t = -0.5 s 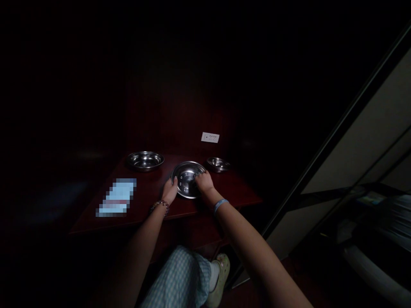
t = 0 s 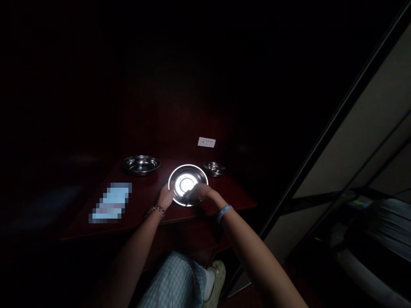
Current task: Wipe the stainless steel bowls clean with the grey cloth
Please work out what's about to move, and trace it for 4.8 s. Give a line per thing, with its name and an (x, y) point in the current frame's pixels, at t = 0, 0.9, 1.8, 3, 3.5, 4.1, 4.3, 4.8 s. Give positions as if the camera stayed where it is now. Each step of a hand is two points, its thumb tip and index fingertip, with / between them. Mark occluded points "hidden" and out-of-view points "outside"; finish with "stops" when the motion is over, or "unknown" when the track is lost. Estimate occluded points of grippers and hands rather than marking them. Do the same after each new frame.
grey cloth: (191, 196) (176, 196) (189, 177) (202, 183) (219, 187) (220, 187) (213, 178) (199, 181)
right hand: (192, 198)/(190, 196) (179, 196)/(175, 191) (186, 182)/(183, 177) (215, 182)/(213, 181) (231, 186)/(228, 186) (226, 184)/(226, 181) (212, 180)/(210, 175) (204, 184)/(203, 177)

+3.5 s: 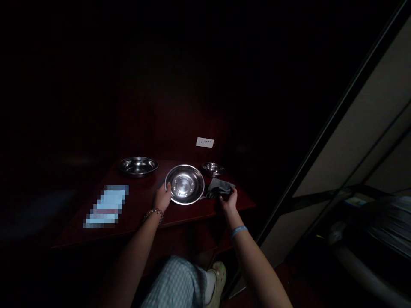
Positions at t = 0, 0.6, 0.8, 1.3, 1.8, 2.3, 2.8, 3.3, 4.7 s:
grey cloth: (219, 187) (220, 187) (213, 179) (198, 182) (198, 181) (199, 180) (196, 182) (198, 184) (195, 181)
right hand: (231, 186)/(228, 186) (226, 185)/(226, 182) (212, 181)/(210, 175) (203, 184)/(203, 177) (199, 182)/(201, 176) (204, 182)/(211, 176) (197, 183)/(204, 175) (201, 183)/(202, 186) (193, 185)/(196, 180)

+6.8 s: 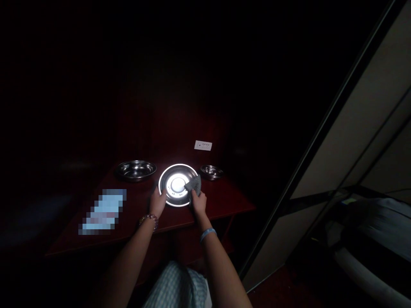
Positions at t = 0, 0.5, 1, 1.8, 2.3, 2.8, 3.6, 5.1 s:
grey cloth: (194, 184) (194, 184) (193, 184) (193, 186) (193, 185) (194, 184) (197, 194) (192, 184)

